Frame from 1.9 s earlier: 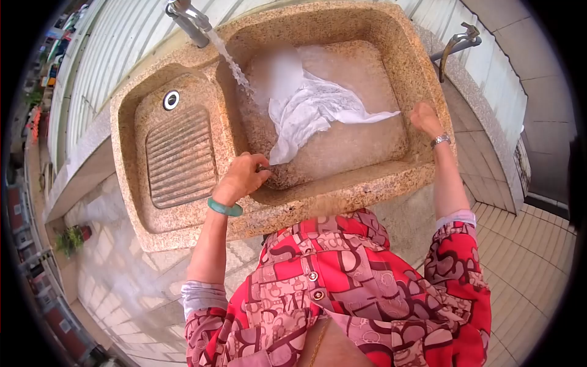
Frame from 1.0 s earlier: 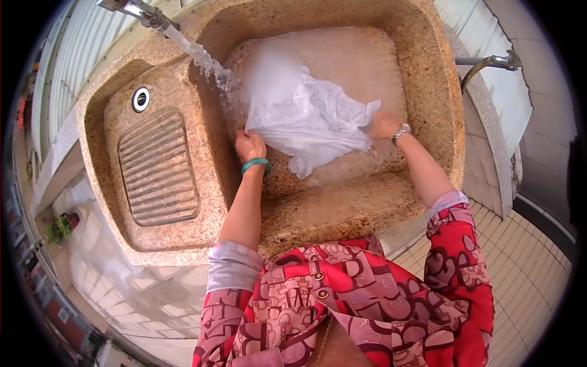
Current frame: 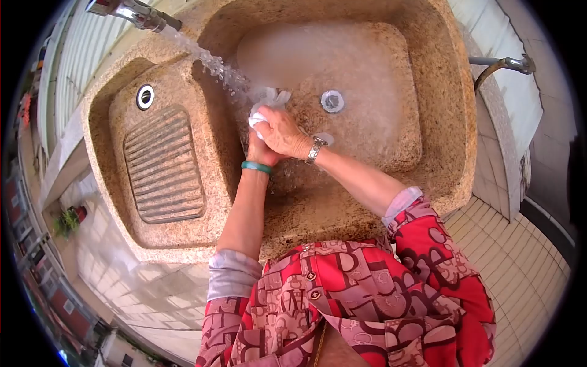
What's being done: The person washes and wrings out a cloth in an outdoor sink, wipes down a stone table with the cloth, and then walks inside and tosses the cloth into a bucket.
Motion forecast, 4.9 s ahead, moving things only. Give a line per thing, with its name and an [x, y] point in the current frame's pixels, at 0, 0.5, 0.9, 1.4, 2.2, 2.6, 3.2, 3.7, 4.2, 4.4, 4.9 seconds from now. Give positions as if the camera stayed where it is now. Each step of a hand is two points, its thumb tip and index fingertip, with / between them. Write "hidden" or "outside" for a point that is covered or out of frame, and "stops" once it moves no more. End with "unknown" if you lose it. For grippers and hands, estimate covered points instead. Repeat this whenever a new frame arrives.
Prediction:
white cloth: [262, 114] [264, 108] [285, 101] [280, 102] [276, 92] [259, 120] [227, 155] [195, 213] [150, 221] [145, 237] [158, 266]
left hand: [256, 113]/[280, 112] [248, 113]/[267, 115] [243, 107]/[263, 107] [254, 108]/[262, 101] [263, 125]/[263, 123] [246, 113]/[261, 99] [258, 182]/[241, 149] [191, 214]/[191, 168] [134, 223]/[142, 206] [128, 237]/[139, 223] [142, 260]/[157, 242]
right hand: [259, 124]/[263, 120] [265, 109]/[273, 110] [300, 73]/[309, 65] [294, 76]/[300, 69] [311, 81]/[310, 66] [255, 115]/[251, 96] [200, 135]/[193, 126] [140, 200]/[132, 166] unknown

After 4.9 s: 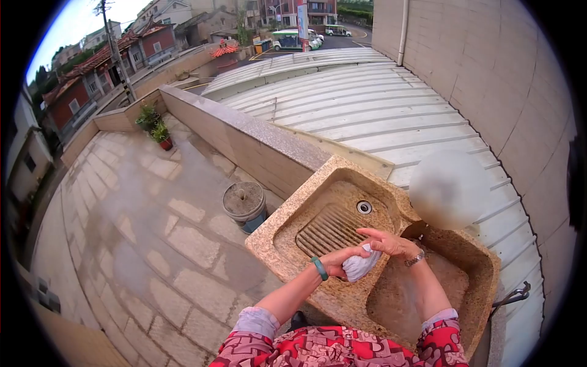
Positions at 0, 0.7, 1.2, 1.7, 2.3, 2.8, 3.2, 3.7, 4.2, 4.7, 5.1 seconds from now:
white cloth: [360, 263] [369, 258] [374, 267] [368, 254] [367, 265] [368, 258] [370, 261] [379, 254] [375, 256] [374, 258] [372, 251]
left hand: [366, 251]/[372, 257] [375, 248]/[381, 243] [374, 248]/[385, 252] [377, 265]/[374, 252] [379, 265]/[378, 262] [370, 247]/[380, 257] [382, 261]/[382, 263] [378, 249]/[390, 257] [386, 261]/[378, 245] [383, 267]/[371, 240] [383, 262]/[373, 237]
right hand: [372, 241]/[363, 229] [383, 237]/[375, 242] [380, 234]/[368, 231] [369, 229]/[368, 233] [361, 245]/[353, 234] [379, 218]/[364, 218] [364, 242]/[358, 231] [404, 216]/[369, 214] [378, 244]/[372, 228] [377, 244]/[372, 227] [378, 237]/[375, 222]

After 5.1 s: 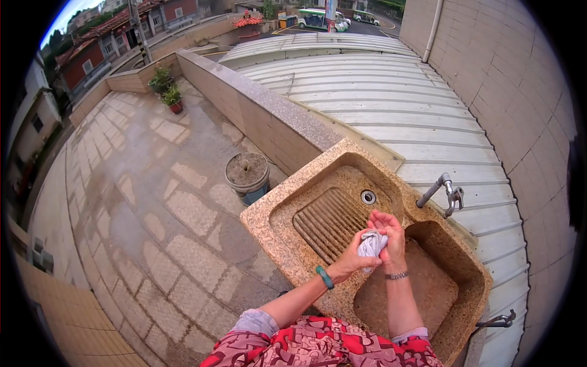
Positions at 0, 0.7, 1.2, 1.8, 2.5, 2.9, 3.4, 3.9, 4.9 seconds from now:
white cloth: [371, 247] [376, 254] [376, 252] [381, 253] [375, 249] [380, 250] [381, 249] [384, 240] [373, 245]
left hand: [380, 260]/[374, 232] [376, 253]/[387, 256] [383, 263]/[380, 260] [386, 246]/[391, 258] [381, 256]/[378, 245] [385, 242]/[391, 258] [389, 254]/[391, 253] [389, 253]/[384, 221] [382, 251]/[374, 243]
right hand: [379, 232]/[379, 216] [393, 234]/[383, 212] [378, 233]/[380, 220] [403, 224]/[390, 211] [383, 230]/[380, 219] [417, 219]/[392, 205] [382, 231]/[378, 219] [393, 221]/[397, 203] [375, 231]/[374, 217]

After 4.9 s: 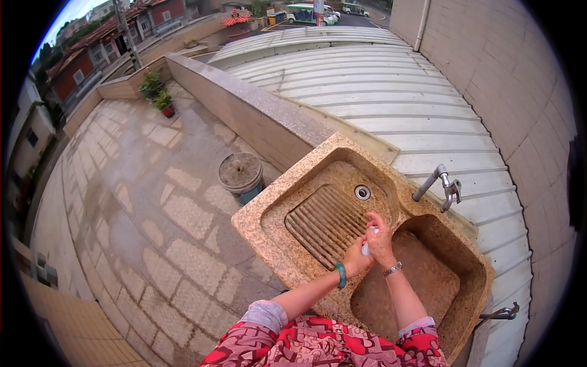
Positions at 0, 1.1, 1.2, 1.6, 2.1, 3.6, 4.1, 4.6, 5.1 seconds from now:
white cloth: [368, 244] [366, 249] [368, 248] [360, 244] [369, 242] hidden hidden [316, 245] [224, 281]
left hand: [377, 250]/[368, 242] [373, 258]/[374, 253] [373, 252]/[375, 249] [358, 215]/[364, 225] [366, 227]/[363, 231] [384, 266]/[385, 260] [371, 285]/[372, 279] [307, 255]/[301, 235] [218, 279]/[212, 269]
right hand: [369, 229]/[367, 215] [366, 231]/[364, 219] [374, 226]/[374, 210] [354, 243]/[353, 226] [381, 226]/[391, 210] [379, 224]/[374, 218] [377, 223]/[369, 218] [326, 223]/[316, 222] [228, 278]/[226, 270]

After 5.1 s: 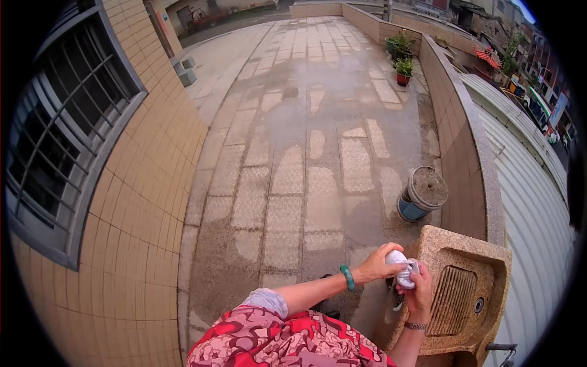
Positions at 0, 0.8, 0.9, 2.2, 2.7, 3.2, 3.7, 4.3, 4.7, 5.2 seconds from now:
white cloth: [402, 269] [241, 157] [236, 152] [200, 102] [200, 86] [203, 71] [203, 56] [191, 65] [184, 59] [185, 50]
left hand: [404, 263]/[402, 250] [235, 159]/[239, 164] [227, 153]/[235, 158] [196, 104]/[200, 103] [198, 87]/[201, 87] [200, 72]/[202, 72] [200, 58]/[201, 58] [190, 66]/[191, 66] [183, 60]/[183, 60] [183, 52]/[183, 52]
right hand: [413, 272]/[410, 262] [245, 149]/[250, 137] [243, 142]/[248, 138] [192, 33]/[187, 30] [208, 24]/[205, 22] [203, 24]/[198, 26] [198, 26]/[195, 28] [192, 28]/[189, 30] [180, 31]/[178, 33] [185, 50]/[185, 51]

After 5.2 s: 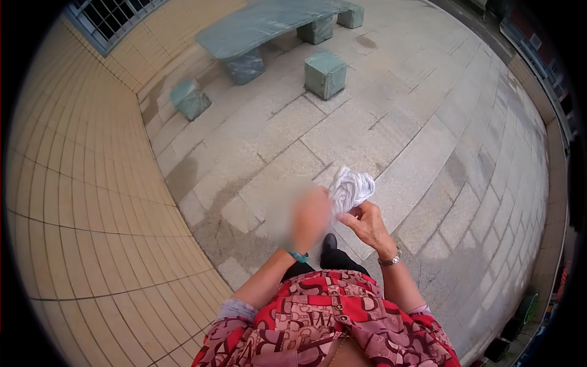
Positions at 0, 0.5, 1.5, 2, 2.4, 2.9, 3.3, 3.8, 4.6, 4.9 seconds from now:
white cloth: [349, 190] [302, 91] [283, 9] [268, 7] [272, 23] [263, 25] [240, 37] [253, 22] [256, 15] [226, 26]
left hand: [330, 209]/[328, 197] [292, 108]/[292, 108] [241, 35]/[243, 37] [227, 34]/[229, 35] [219, 40]/[220, 40] [230, 33]/[232, 34] [226, 41]/[228, 41] [214, 54]/[215, 54] [215, 39]/[210, 42] [213, 41]/[206, 44]
right hand: [340, 216]/[344, 210] [311, 89]/[316, 93] [290, 5]/[291, 5] [274, 5]/[276, 7] [270, 27]/[274, 21] [263, 28]/[260, 26] [242, 39]/[238, 38] [250, 26]/[250, 24] [252, 19]/[253, 18] [227, 28]/[225, 27]

